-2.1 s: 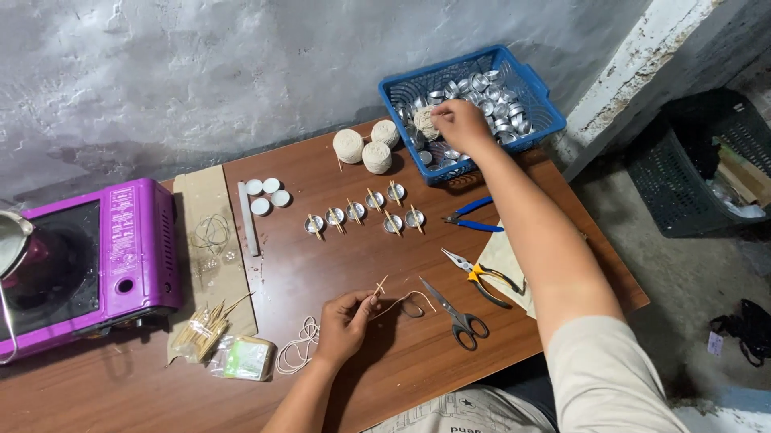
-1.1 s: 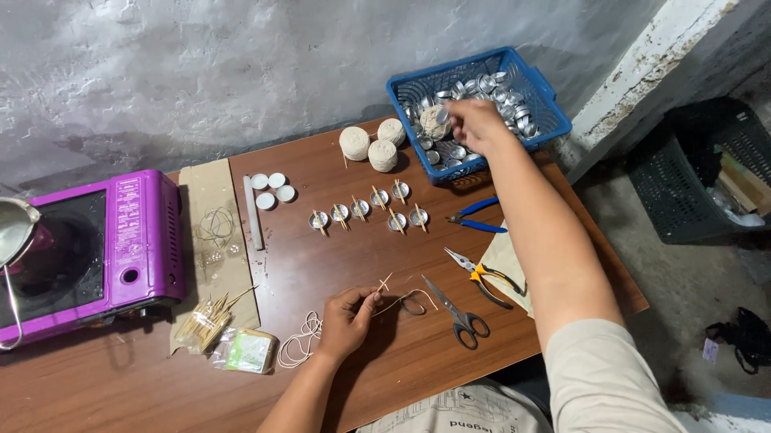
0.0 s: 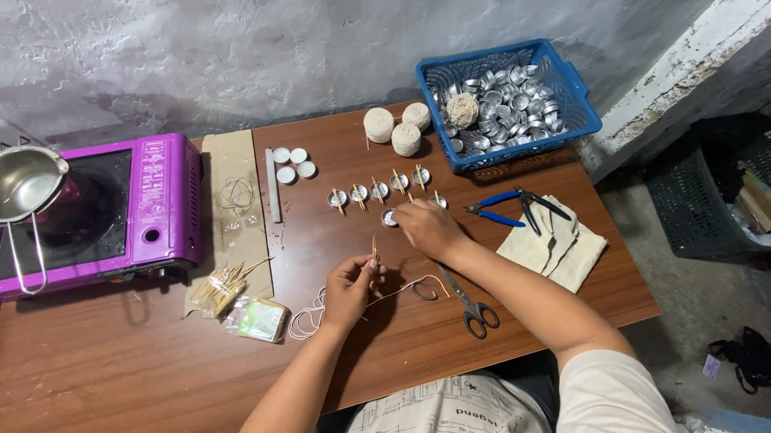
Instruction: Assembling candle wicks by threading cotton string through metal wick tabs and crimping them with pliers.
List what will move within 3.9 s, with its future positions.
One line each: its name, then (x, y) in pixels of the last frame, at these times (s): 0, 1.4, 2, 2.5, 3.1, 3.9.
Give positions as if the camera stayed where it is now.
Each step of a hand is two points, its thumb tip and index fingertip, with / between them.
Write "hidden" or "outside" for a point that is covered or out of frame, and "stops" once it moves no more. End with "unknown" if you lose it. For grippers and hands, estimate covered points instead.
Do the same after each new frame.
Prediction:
toothpick pair clamping a wick: (373, 251) (394, 220) stops
left hand: (373, 260)/(378, 259) (399, 276)/(396, 267) (398, 277)/(396, 270) (415, 287)/(413, 276) (407, 277)/(410, 277) (400, 282)/(402, 278)
right hand: (401, 222)/(394, 220) (397, 235)/(394, 238) (400, 232)/(400, 234) (448, 283)/(442, 272) (440, 277)/(446, 278) (440, 262)/(437, 257)

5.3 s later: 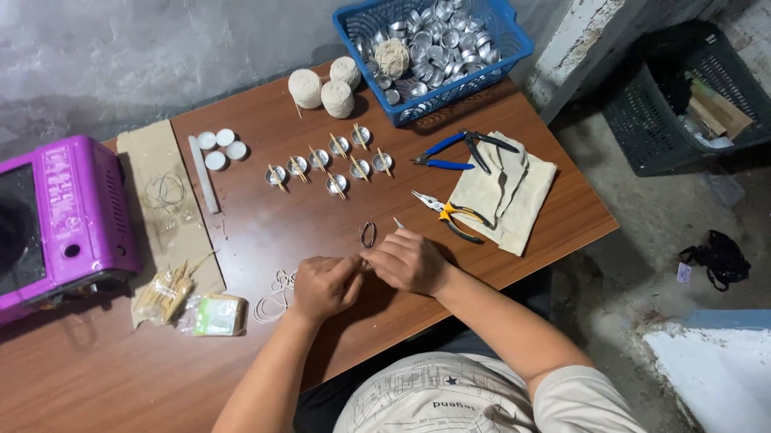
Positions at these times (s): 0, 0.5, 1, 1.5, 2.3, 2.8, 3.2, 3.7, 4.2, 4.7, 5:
length of white cotton string: (364, 262) (367, 262) (372, 264) (334, 270) (339, 273) (339, 272) (336, 268) (346, 271) stops
left hand: (364, 269)/(358, 268) (363, 269)/(361, 264) (346, 281)/(334, 281) (336, 296)/(333, 295) (333, 291)/(336, 292) (332, 288)/(339, 286) (322, 278)/(329, 277) (341, 281)/(338, 275) (341, 277)/(339, 273) stops
right hand: (372, 260)/(362, 256) (370, 264)/(367, 259) (421, 256)/(425, 263) (527, 188)/(557, 171) (543, 167)/(555, 161) (545, 170)/(555, 165) (534, 177)/(557, 163) (529, 179)/(553, 161) stops

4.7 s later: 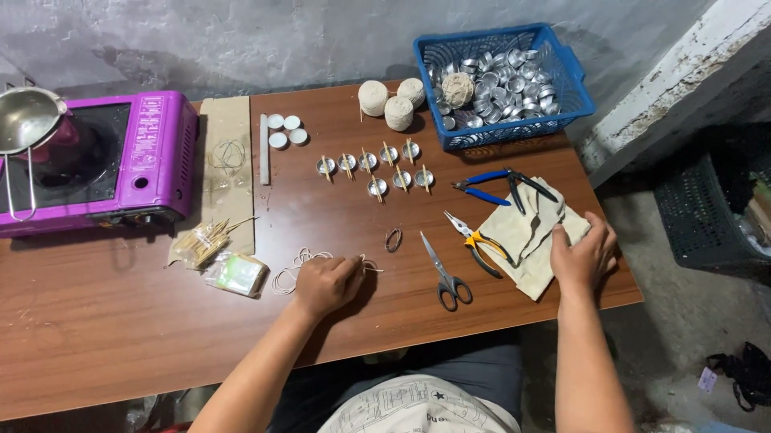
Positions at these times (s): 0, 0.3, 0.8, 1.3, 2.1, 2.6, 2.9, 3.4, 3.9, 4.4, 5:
length of white cotton string: (367, 266) (369, 265) (370, 266) (371, 265) (372, 264) (362, 254) (363, 241) (355, 250) (363, 256) (358, 273) (357, 273)
left hand: (359, 268)/(358, 264) (360, 268)/(360, 263) (361, 268)/(360, 264) (361, 267)/(359, 264) (361, 269)/(362, 262) (351, 255)/(354, 247) (359, 242)/(362, 241) (355, 248)/(360, 252) (357, 255)/(354, 262) (254, 232)/(256, 217) (238, 224)/(237, 224)
right hand: (558, 228)/(588, 217) (559, 228)/(588, 216) (562, 229)/(591, 217) (561, 229)/(592, 217) (559, 232)/(589, 219) (560, 231)/(590, 220) (489, 226)/(497, 206) (367, 265)/(364, 264) (368, 261)/(365, 266) (358, 271)/(357, 275) (358, 272)/(359, 275)

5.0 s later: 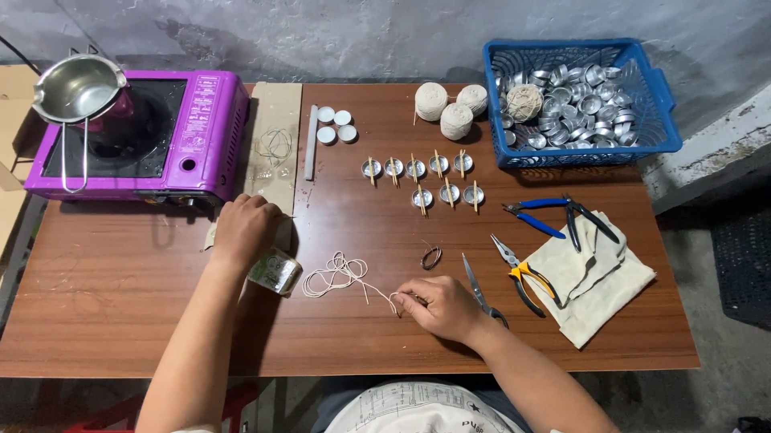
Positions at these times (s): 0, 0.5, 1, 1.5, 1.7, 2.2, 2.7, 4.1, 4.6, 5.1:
length of white cotton string: (394, 296) (394, 295) (394, 293) (394, 291) (394, 290) (393, 292) (394, 295) (424, 259) (418, 269) (425, 266)
pair of wooden toothpicks: hidden (253, 184) (261, 214) (254, 198) (238, 178) (359, 214) (355, 218) (421, 266) (415, 272) (418, 264)
left hand: (276, 218)/(275, 217) (257, 192)/(253, 183) (251, 216)/(253, 218) (257, 193)/(257, 192) (239, 179)/(242, 176) (359, 218)/(360, 203) (356, 227)/(363, 218) (422, 268)/(425, 284) (413, 276)/(416, 293) (411, 271)/(416, 271)
right hand: (396, 295)/(396, 298) (399, 294)/(396, 298) (398, 292)/(396, 295) (398, 287)/(397, 292) (398, 288)/(397, 292) (398, 290)/(399, 293) (397, 292)/(398, 296) (423, 257)/(421, 254) (415, 262)/(414, 261) (432, 260)/(425, 253)

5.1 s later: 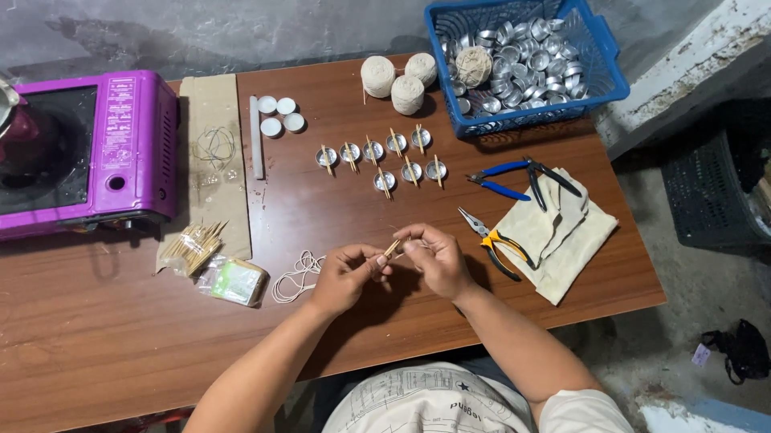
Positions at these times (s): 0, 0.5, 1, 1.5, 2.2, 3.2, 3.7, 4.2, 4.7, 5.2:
pair of wooden toothpicks: (392, 250) (397, 250) (394, 254) (393, 253) (393, 254) (390, 249) (389, 249) (389, 246) (388, 244) (379, 241)
right hand: (405, 244)/(397, 237) (414, 241)/(407, 237) (413, 244)/(405, 241) (412, 248)/(403, 244) (411, 250)/(398, 245) (403, 252)/(402, 255) (401, 248)/(380, 238) (389, 252)/(388, 260) (387, 258)/(392, 267) (392, 261)/(399, 271)

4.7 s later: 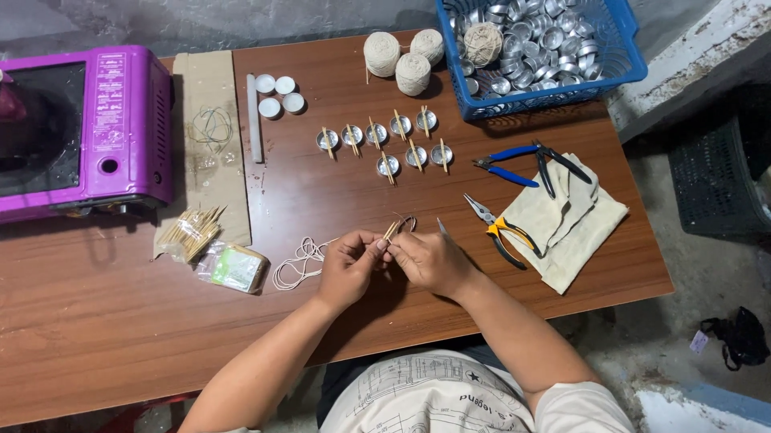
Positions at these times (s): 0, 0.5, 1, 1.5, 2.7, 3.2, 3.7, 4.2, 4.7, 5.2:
length of white cotton string: (389, 241) (388, 241) (388, 233) (393, 252) (388, 247) (388, 248) (387, 247) (387, 246) (392, 246) (393, 256)
pair of wooden toothpicks: (390, 231) (381, 228) (376, 224) (394, 245) (389, 235) (388, 234) (387, 233) (388, 233) (391, 241) (395, 253)
left hand: (384, 240)/(387, 242) (379, 237)/(384, 236) (371, 230)/(378, 232) (387, 252)/(394, 253) (387, 245)/(393, 249) (384, 243)/(389, 248) (383, 242)/(389, 247) (382, 241)/(387, 248) (383, 250)/(391, 254) (391, 260)/(395, 266)
right hand: (390, 246)/(395, 255) (395, 248)/(402, 259) (391, 241)/(401, 251) (395, 239)/(387, 238) (387, 250)/(384, 244) (391, 240)/(385, 241) (393, 241)/(385, 240) (392, 240)/(385, 239) (431, 226)/(421, 208) (397, 249)/(390, 249)

